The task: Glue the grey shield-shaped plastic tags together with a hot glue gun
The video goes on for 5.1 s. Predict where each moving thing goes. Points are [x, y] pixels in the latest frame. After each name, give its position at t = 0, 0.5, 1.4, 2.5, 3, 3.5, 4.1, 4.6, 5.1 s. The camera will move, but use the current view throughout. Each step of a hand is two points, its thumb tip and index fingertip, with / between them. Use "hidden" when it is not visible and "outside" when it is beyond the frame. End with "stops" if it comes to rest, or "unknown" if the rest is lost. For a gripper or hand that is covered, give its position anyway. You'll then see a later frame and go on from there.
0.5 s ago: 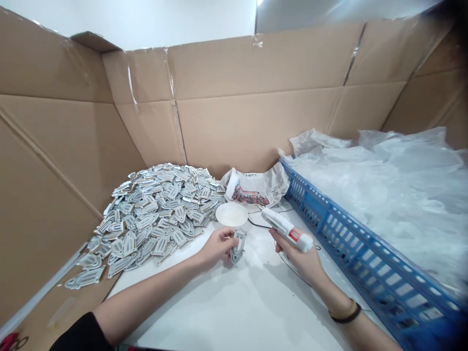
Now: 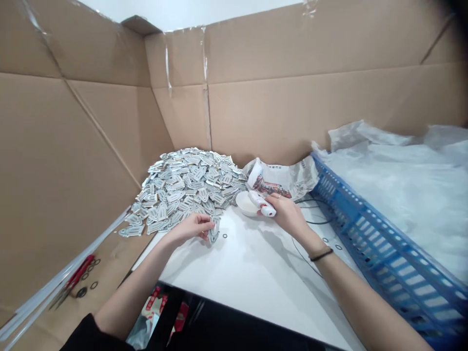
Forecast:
white hot glue gun: [262, 204] [270, 218] [283, 211] [275, 215] [268, 224] [262, 227] [255, 234] [262, 236] [266, 233]
grey shield-shaped plastic tag: [214, 231] [188, 241] [187, 228] [175, 200] [172, 196] [172, 194] [169, 198] hidden hidden
left hand: [218, 226]/[211, 231] [193, 237]/[187, 241] [193, 222]/[186, 231] [178, 194]/[172, 200] [177, 191]/[171, 195] [177, 191]/[169, 193] [171, 192]/[165, 196] [161, 189]/[159, 194] [278, 193]/[274, 194]
right hand: [264, 208]/[266, 210] [260, 225]/[261, 221] [269, 215]/[262, 225] [266, 220]/[277, 248] [261, 233]/[261, 244] [258, 241]/[261, 248] [256, 244]/[261, 249] [267, 254]/[261, 231] outside

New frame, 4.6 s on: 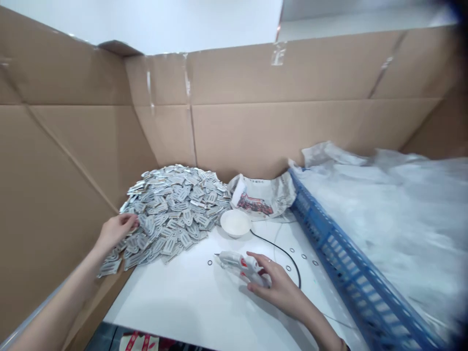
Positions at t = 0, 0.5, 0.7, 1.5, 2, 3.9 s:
bunch of clear plastic bags: hidden [356, 199] [356, 199] [356, 199] [356, 199] [343, 193]
left hand: [140, 217]/[139, 221] [258, 227]/[254, 223] [393, 270]/[392, 251] unknown
right hand: [251, 284]/[246, 257] outside outside unknown

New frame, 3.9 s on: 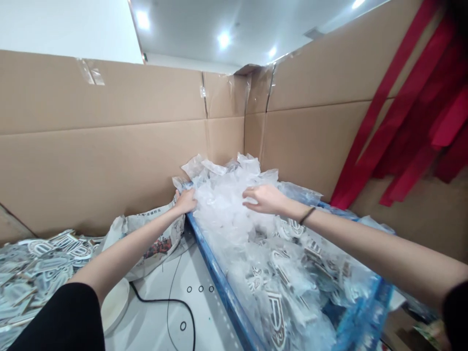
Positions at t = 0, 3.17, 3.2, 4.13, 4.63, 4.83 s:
bunch of clear plastic bags: [222, 200] hidden hidden [228, 210] [239, 211] [247, 212]

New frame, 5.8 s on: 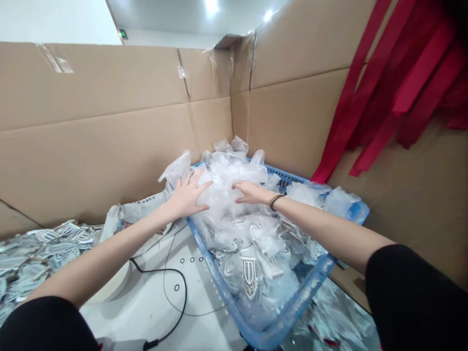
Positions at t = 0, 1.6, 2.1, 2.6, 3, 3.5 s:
bunch of clear plastic bags: [222, 191] [209, 196] [208, 190] [221, 170] [248, 161] [260, 159]
left hand: [208, 207]/[212, 185] [164, 182]/[165, 185] [200, 191]/[200, 188] [224, 165]/[230, 173] [224, 224]/[224, 190] [214, 222]/[222, 220]
right hand: [236, 202]/[231, 191] [225, 224]/[220, 215] [205, 214]/[199, 213] [216, 177]/[219, 170] [243, 160]/[250, 160] [258, 153]/[265, 156]

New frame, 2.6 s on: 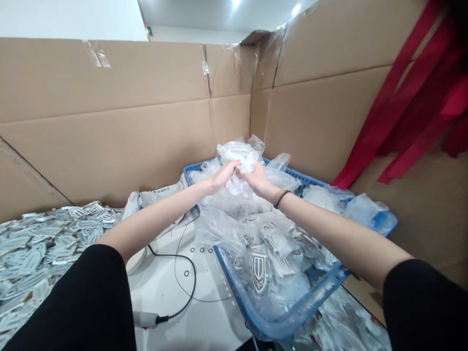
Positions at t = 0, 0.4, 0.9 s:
bunch of clear plastic bags: [238, 166] [266, 159] [279, 157]
left hand: [243, 160]/[247, 169] [238, 218]/[240, 186] [225, 217]/[233, 215]
right hand: [233, 172]/[236, 165] [261, 158]/[268, 158] [277, 151]/[285, 154]

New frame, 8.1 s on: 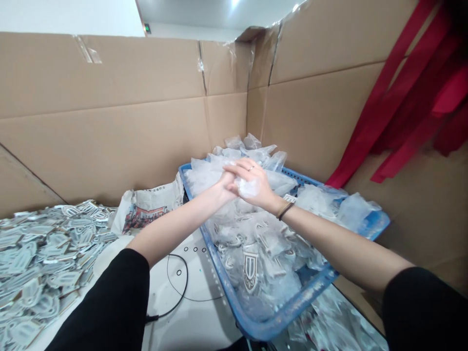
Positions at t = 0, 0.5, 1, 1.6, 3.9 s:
bunch of clear plastic bags: [246, 185] [245, 172] [237, 181] [259, 162] [245, 190]
right hand: [224, 185]/[221, 168] [242, 166]/[236, 156] [227, 186]/[233, 177] [245, 169]/[254, 159] [240, 188]/[233, 168]

